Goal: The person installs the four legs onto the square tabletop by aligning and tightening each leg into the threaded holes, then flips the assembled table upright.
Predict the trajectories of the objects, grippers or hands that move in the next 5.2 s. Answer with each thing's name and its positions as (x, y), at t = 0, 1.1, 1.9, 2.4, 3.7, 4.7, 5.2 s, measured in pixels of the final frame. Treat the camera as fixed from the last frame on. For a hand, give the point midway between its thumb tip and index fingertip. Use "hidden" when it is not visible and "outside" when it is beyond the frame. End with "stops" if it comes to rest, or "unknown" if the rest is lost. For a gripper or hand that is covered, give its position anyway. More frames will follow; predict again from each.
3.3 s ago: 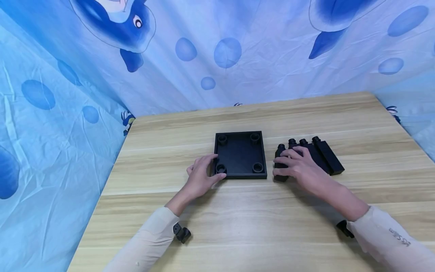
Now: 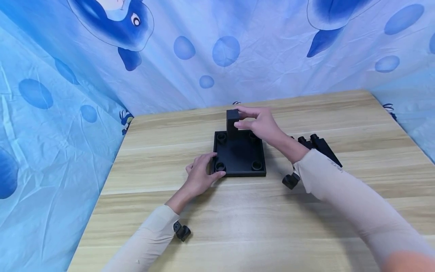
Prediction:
black square table leg: (232, 124) (219, 127) stops
right hand: (231, 114) (215, 118) (211, 119) (207, 115) (207, 114) (214, 119) (211, 117)

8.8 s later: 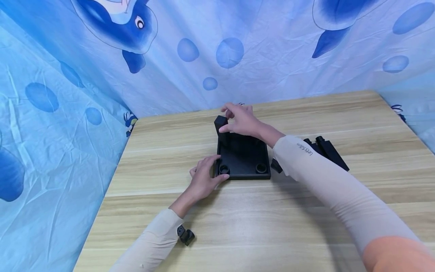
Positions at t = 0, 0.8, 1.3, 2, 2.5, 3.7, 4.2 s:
right hand: (216, 121) (214, 123) (215, 122) (216, 122) (233, 124) (267, 141) (284, 148)

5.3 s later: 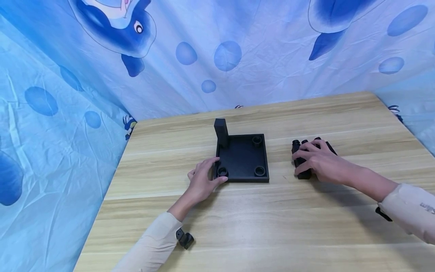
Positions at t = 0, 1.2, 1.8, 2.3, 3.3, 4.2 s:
black square table leg: (300, 160) (294, 160) (281, 155) (274, 149) (259, 130) (255, 130)
right hand: (302, 171) (289, 162) (281, 151) (274, 143) (264, 119) (258, 120)

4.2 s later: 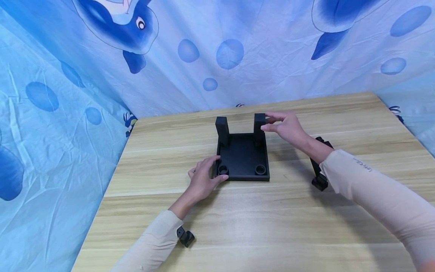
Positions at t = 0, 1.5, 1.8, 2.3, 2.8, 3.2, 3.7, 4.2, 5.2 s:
right hand: (260, 119) (248, 120) (251, 117) (253, 121) (252, 114) (253, 120) stops

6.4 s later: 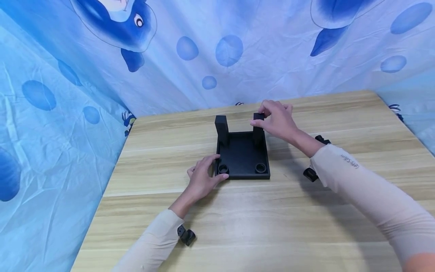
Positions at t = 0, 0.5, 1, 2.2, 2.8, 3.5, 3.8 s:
black square table leg: (318, 160) (318, 160) (318, 160) (318, 157) (318, 157) (308, 157) (299, 156)
right hand: (252, 119) (273, 119) (287, 132) (321, 170) (320, 170) (309, 163) (298, 159)

